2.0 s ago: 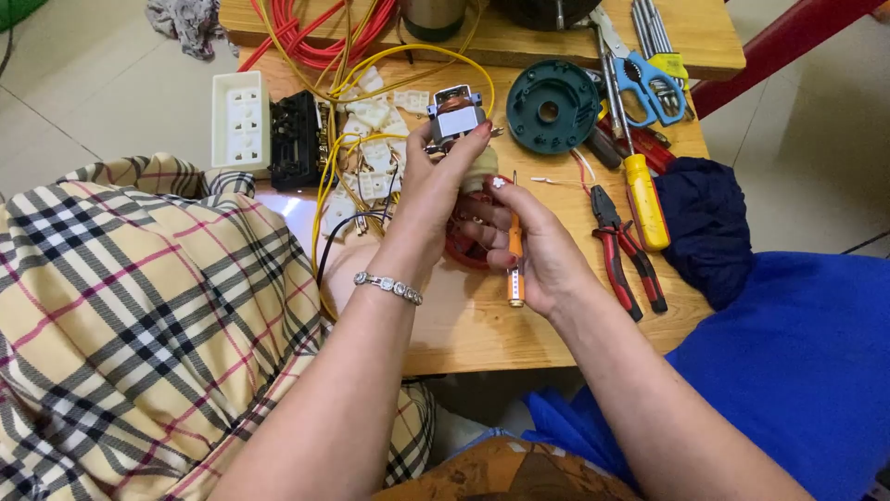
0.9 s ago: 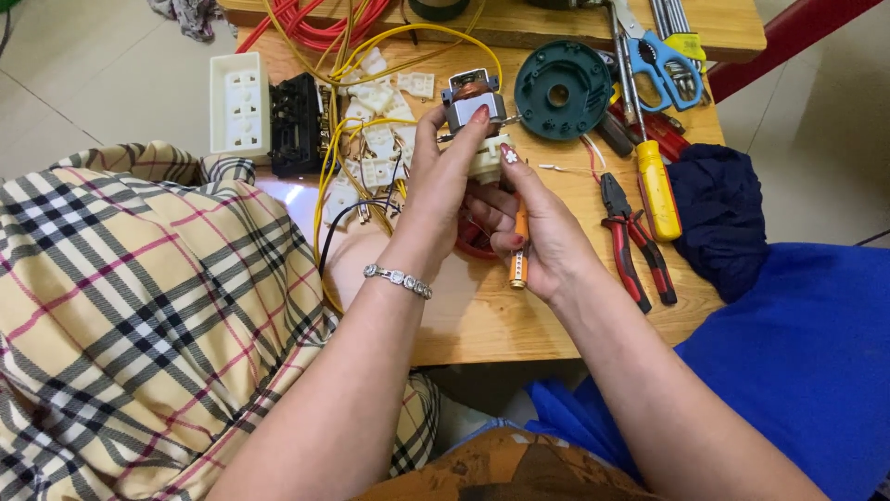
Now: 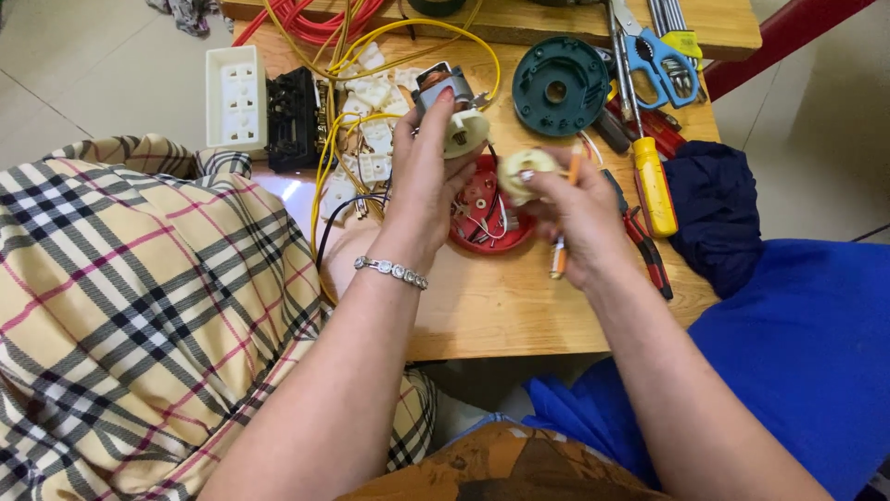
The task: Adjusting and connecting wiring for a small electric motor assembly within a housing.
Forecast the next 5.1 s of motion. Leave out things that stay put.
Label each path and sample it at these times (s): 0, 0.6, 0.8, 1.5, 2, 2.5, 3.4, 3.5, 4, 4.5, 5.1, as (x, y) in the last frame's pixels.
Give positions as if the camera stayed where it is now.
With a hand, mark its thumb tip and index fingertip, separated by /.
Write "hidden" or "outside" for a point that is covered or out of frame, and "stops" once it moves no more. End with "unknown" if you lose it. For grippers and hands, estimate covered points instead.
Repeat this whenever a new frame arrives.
small electric motor with cream plastic mount: (449, 106) (455, 107) (448, 105) (439, 103) (440, 109) (460, 103) (451, 103) (452, 102) (443, 120) stops
round cream plastic gear cover: (528, 175) (556, 179) (555, 180) (553, 179) (567, 148) (574, 87) (550, 90) stops
small orange screwdriver: (567, 212) (587, 222) (587, 223) (585, 224) (601, 205) (601, 157) (571, 189) (567, 194) (530, 223) (505, 226) (494, 215)
left hand: (444, 101)/(438, 101) (443, 99)/(456, 106) (438, 99)/(441, 102) (427, 96)/(429, 102) (434, 84)/(424, 107) (467, 87)/(450, 108) (454, 81)/(437, 105) (450, 81)/(434, 106) (427, 84)/(422, 117) (422, 94)/(429, 123) (425, 94)/(431, 119)
right hand: (533, 178)/(539, 152) (567, 190)/(586, 163) (565, 184)/(583, 166) (563, 182)/(571, 173) (585, 155)/(588, 156) (591, 98)/(600, 107) (571, 125)/(573, 123) (568, 127)/(554, 146) (509, 183)/(507, 181) (490, 217)/(483, 199) (485, 208)/(482, 195)

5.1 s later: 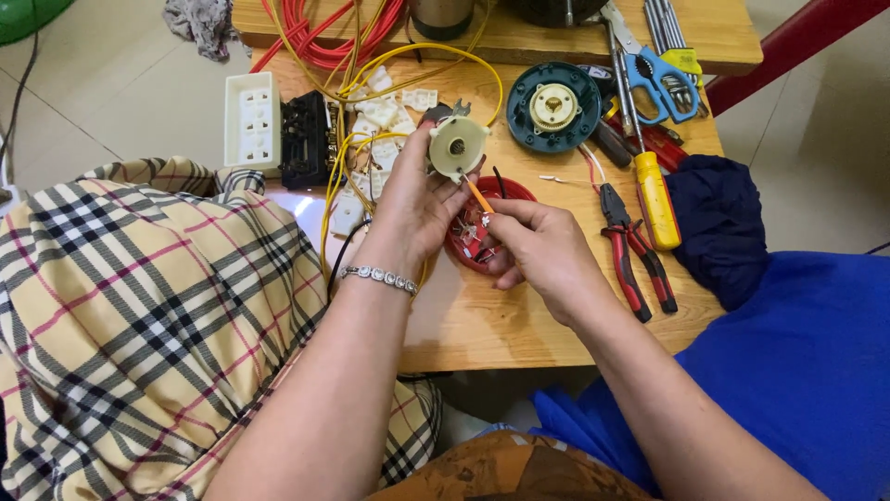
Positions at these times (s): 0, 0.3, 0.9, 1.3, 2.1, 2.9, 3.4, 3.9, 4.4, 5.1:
small orange screwdriver: (498, 227) (498, 225) (498, 221) (506, 222) (499, 218) (503, 241) (501, 228) (516, 233) (505, 238) (509, 236)
left hand: (432, 112)/(438, 135) (439, 112)/(419, 131) (446, 116)/(420, 123) (452, 112)/(424, 118) (457, 111)/(426, 119) (459, 124)/(424, 129) (467, 117)/(426, 121) (465, 116)/(425, 120) (455, 119)/(419, 125) (456, 118)/(422, 123)
right hand: (489, 220)/(487, 208) (488, 222)/(487, 210) (492, 213)/(483, 205) (500, 199)/(495, 207) (488, 214)/(486, 200) (490, 214)/(484, 215) (483, 222)/(486, 208) (493, 222)/(494, 211) (492, 227)/(484, 218) (501, 215)/(482, 213)

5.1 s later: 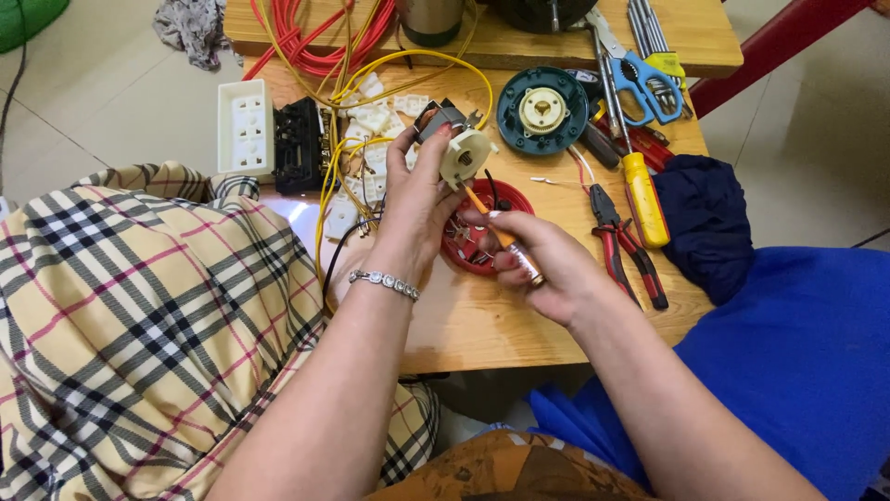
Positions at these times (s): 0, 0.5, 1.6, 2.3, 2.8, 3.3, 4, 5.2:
left hand: (448, 120)/(414, 126) (450, 118)/(415, 125) (451, 118)/(413, 125) (447, 114)/(407, 121) (450, 117)/(408, 122) (460, 132)/(411, 127) (469, 126)/(419, 120) (473, 138)/(422, 113)
right hand: (494, 216)/(476, 214) (490, 221)/(489, 210) (490, 217)/(485, 212) (497, 214)/(486, 198) (492, 221)/(490, 209) (496, 242)/(492, 221) (503, 224)/(493, 215) (501, 237)/(506, 221)

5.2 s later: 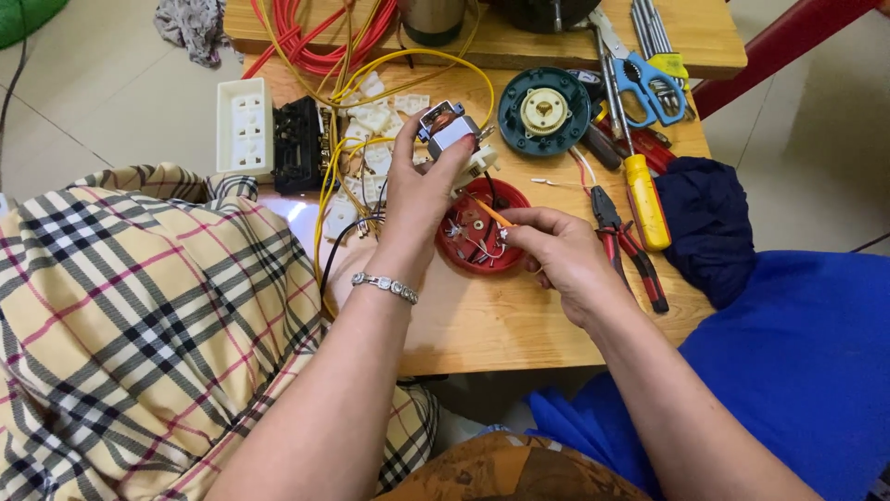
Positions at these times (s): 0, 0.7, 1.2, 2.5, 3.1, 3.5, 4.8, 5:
small orange screwdriver: (513, 230) (513, 230) (528, 226) (522, 209) (513, 208) (507, 211) stops
left hand: (472, 137)/(421, 112) (474, 134)/(424, 110) (474, 132)/(422, 111) (459, 121)/(420, 128) (460, 113)/(417, 116) (452, 118)/(407, 121) (455, 133)/(420, 123) (458, 133)/(413, 121)
right hand: (500, 237)/(506, 220) (502, 237)/(505, 221) (519, 234)/(522, 218) (524, 196)/(515, 187) (516, 199)/(505, 191) (510, 202)/(499, 194) stops

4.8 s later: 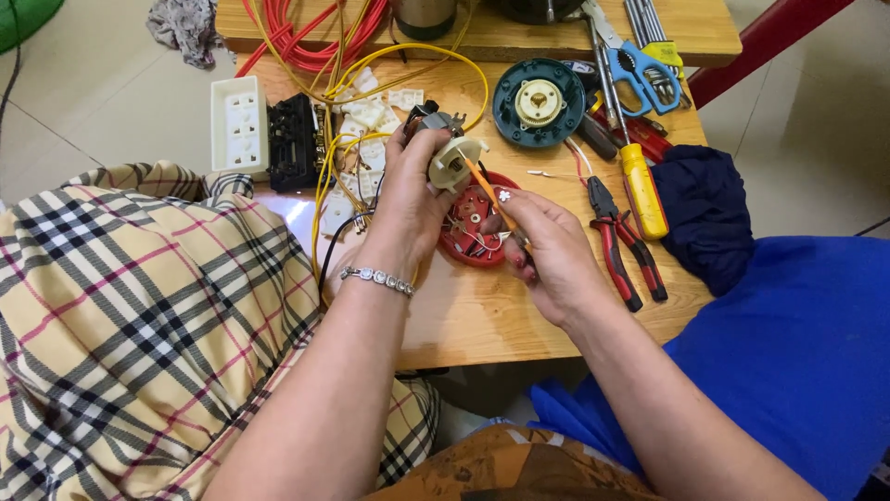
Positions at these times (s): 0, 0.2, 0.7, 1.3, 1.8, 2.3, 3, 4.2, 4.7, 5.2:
left hand: (449, 127)/(414, 119) (452, 128)/(408, 117) (458, 131)/(414, 114) (460, 131)/(411, 112) (461, 130)/(411, 111) (467, 128)/(407, 94) (460, 122)/(404, 102) (465, 133)/(404, 97) stops
right hand: (506, 195)/(491, 191) (503, 197)/(494, 193) (503, 197)/(499, 207) (500, 193)/(498, 200) (502, 194)/(492, 194) (503, 196)/(489, 199) (492, 202)/(488, 182) (491, 212)/(489, 202) (491, 215)/(495, 199) (490, 215)/(488, 196)

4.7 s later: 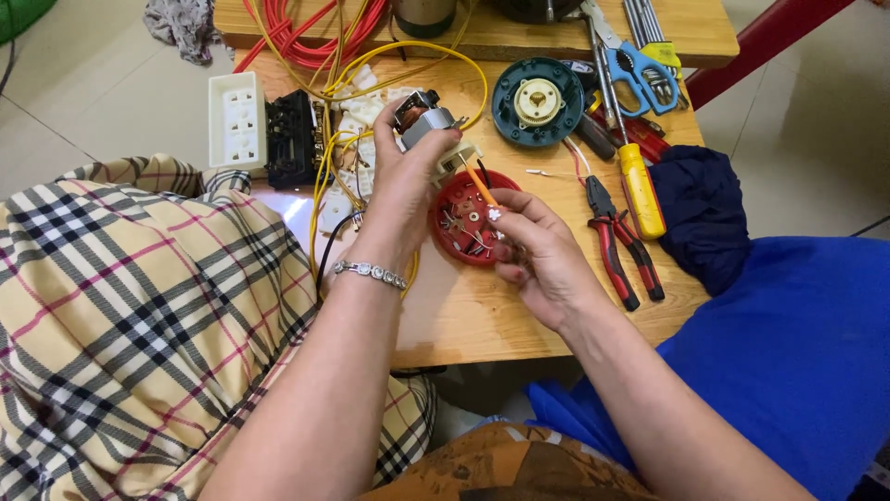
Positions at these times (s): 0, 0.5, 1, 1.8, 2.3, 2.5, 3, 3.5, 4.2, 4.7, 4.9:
small orange screwdriver: (496, 212) (499, 221) (502, 229) (503, 233) (502, 232) (502, 230) (503, 225) (504, 225) (505, 229) (504, 229) (503, 213)
left hand: (471, 130)/(411, 92) (471, 130)/(405, 96) (473, 142)/(414, 97) (463, 141)/(416, 97) (469, 139)/(415, 96) (472, 137)/(418, 97) (469, 139)/(416, 103) (463, 138)/(411, 103) (463, 133)/(416, 102) (475, 132)/(411, 101) (450, 137)/(408, 98)

